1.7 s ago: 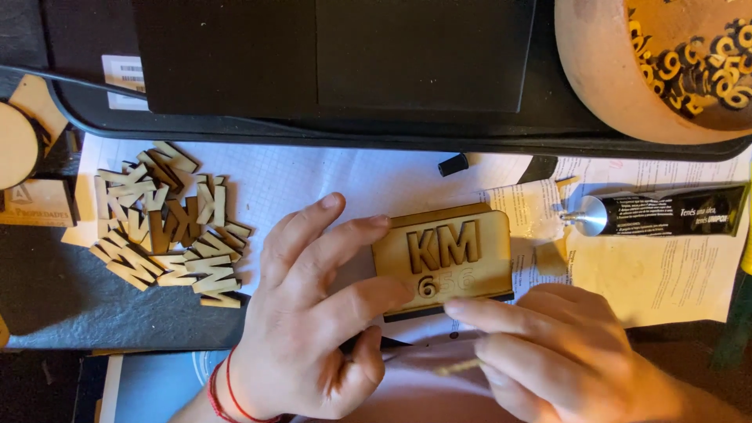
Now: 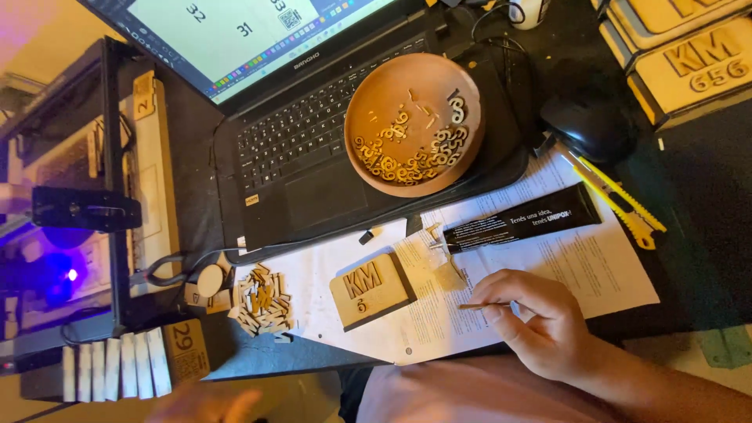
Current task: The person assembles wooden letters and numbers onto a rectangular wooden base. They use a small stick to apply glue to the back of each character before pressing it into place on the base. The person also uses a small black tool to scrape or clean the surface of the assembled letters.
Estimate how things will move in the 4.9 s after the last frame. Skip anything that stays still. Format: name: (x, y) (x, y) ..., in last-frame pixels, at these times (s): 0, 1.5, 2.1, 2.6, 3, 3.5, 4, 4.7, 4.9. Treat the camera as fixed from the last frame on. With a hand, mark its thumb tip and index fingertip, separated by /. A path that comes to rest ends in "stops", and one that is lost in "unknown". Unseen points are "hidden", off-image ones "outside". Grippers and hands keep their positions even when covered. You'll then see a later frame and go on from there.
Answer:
thin wooden glue stick: (482, 305) (480, 303) (451, 346) (433, 374) (399, 374) (396, 374) (386, 374) stops
small wooden number 5: hidden hidden (359, 334) (347, 383) (346, 384) (339, 397) (342, 387) stops
left hand: (261, 387)/outside (343, 194)/(345, 179) (361, 345)/(356, 328) (355, 402)/(343, 372) (353, 400)/(342, 380) (345, 406)/(330, 379) (348, 398)/(336, 371) (344, 401)/(339, 383) (345, 399)/(338, 386)
right hand: (489, 308)/(478, 306) (491, 311)/(481, 304) (450, 357)/(459, 341) (434, 393)/(445, 367) (411, 384)/(410, 368) (408, 386)/(411, 369) (398, 388)/(401, 371) (399, 380)/(399, 367) (402, 387)/(406, 374)

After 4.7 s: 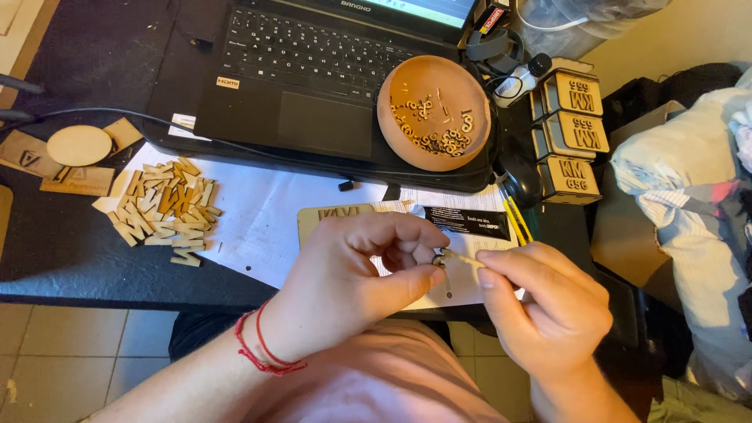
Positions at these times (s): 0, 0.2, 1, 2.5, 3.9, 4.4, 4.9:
thin wooden glue stick: (466, 260) (470, 261) (466, 267) (476, 283) (469, 267) (486, 255) (580, 187)
small wooden number 5: (441, 256) (439, 254) (447, 258) (448, 264) (441, 264) (438, 263) (408, 257)
left hand: (441, 270)/(445, 253) (441, 270)/(442, 255) (438, 270)/(448, 248) (435, 268)/(447, 252) (430, 270)/(446, 254) (428, 267)/(442, 253) (398, 268)/(409, 252)
right hand: (484, 265)/(484, 257) (493, 268)/(492, 261) (486, 271)/(482, 263) (500, 285)/(497, 277) (497, 271)/(493, 266) (509, 256)/(511, 253) (586, 197)/(593, 191)

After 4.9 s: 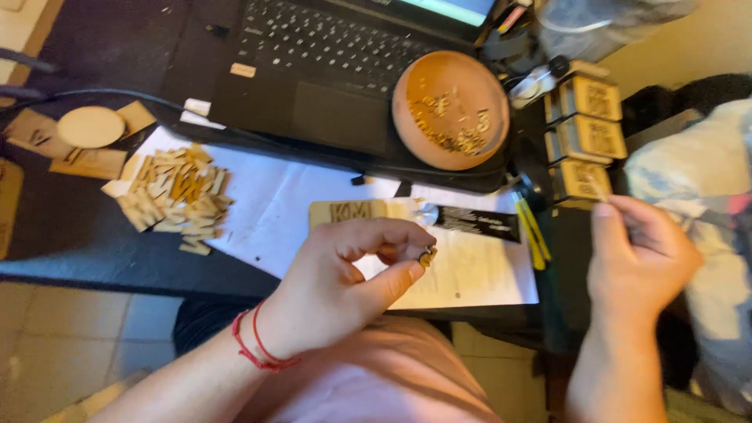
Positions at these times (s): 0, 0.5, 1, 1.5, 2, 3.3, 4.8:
thin wooden glue stick: (599, 192) (452, 260) (448, 261) (454, 264) (455, 265) (362, 256) (355, 259)
small wooden number 5: (428, 255) (350, 240) (356, 238) (360, 237) (365, 235) (354, 218) (350, 212)
left hand: (417, 265)/(428, 250) (337, 247)/(356, 230) (342, 242)/(347, 238) (352, 228)/(349, 238) (357, 231)/(349, 238) (337, 234)/(353, 213) (328, 220)/(351, 218)
right hand: (605, 202)/(613, 196) (459, 265)/(459, 262) (460, 269)/(460, 263) (463, 269)/(464, 265) (465, 270)/(466, 265) (379, 245)/(379, 253) (379, 248)/(374, 253)

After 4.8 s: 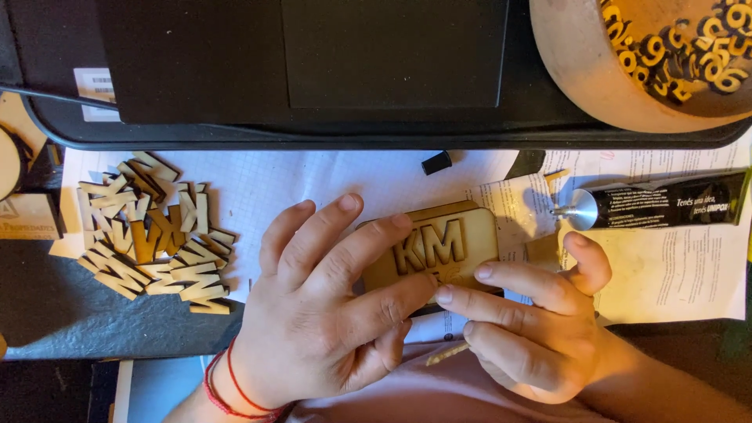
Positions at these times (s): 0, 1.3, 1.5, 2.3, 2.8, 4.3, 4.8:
thin wooden glue stick: (448, 352) (476, 356) (475, 354) (453, 365) (446, 354) (460, 375) (476, 370)
left hand: (397, 314)/(436, 285) (416, 329)/(448, 298) (414, 323)/(446, 297) (394, 315)/(438, 290) (400, 307)/(439, 278) (377, 367)/(399, 318) (381, 336)/(400, 327)
right hand: (490, 334)/(479, 334) (518, 350)/(506, 337) (515, 349)/(503, 336) (473, 353)/(478, 343) (478, 333)/(477, 334) (504, 363)/(488, 354) (518, 356)/(501, 346)

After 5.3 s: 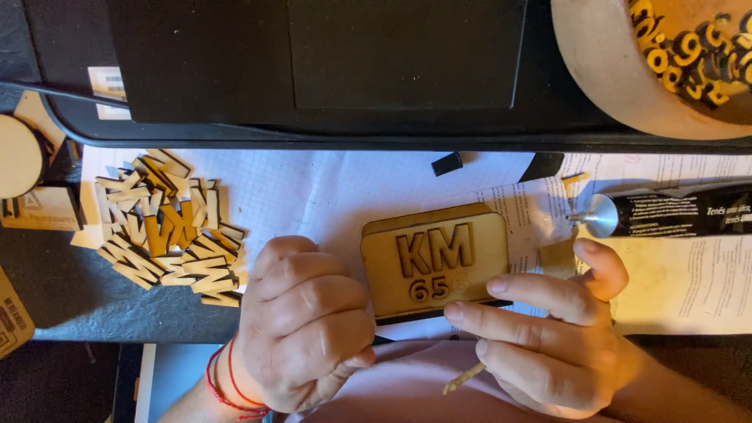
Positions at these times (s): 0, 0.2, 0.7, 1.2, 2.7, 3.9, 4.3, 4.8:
thin wooden glue stick: (464, 377) (465, 377) (533, 386) outside outside outside outside outside
small wooden number 6: hidden hidden hidden hidden (589, 392) outside outside outside
left hand: (364, 354)/(372, 326) (386, 360)/(363, 331) (347, 390)/(343, 343) (412, 330)/(394, 314) (568, 411)/(598, 373) outside outside outside
right hand: (514, 354)/(492, 355) (512, 360)/(493, 354) (579, 390)/(550, 359) outside outside outside outside outside

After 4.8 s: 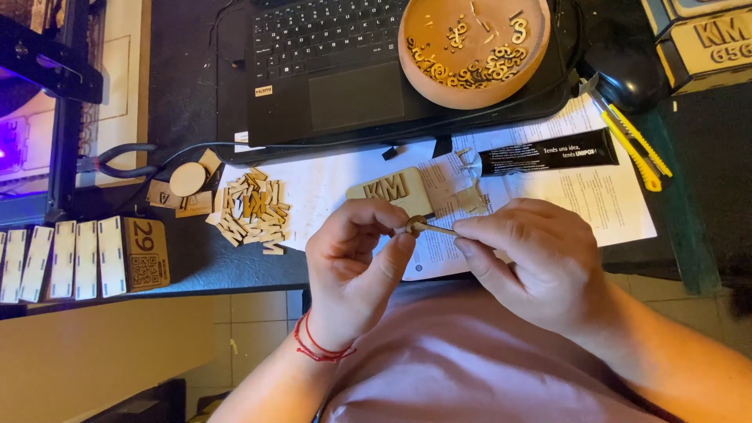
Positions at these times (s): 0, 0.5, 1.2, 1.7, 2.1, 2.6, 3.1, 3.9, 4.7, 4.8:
thin wooden glue stick: (439, 229) (442, 232) (437, 232) (435, 238) (434, 232) (440, 240) (434, 249) (462, 258) (470, 254) (466, 251)
small wooden number 6: (415, 226) (419, 234) (413, 228) (417, 230) (415, 233) (418, 235) (414, 243) (412, 254) (423, 253) (421, 254)
left hand: (407, 237)/(398, 224) (403, 236)/(401, 231) (417, 244)/(397, 224) (418, 248)/(402, 228) (413, 246)/(403, 221) (413, 246)/(411, 224) (412, 255)/(404, 235) (416, 259)/(400, 246) (421, 262)/(416, 241) (419, 263)/(415, 240)
right hand: (458, 237)/(461, 225) (465, 242)/(464, 226) (460, 242)/(458, 228) (453, 241)/(450, 232) (462, 242)/(451, 232) (472, 247)/(461, 228) (461, 258)/(454, 238) (495, 269)/(486, 252) (502, 259)/(497, 248) (501, 253)/(492, 244)

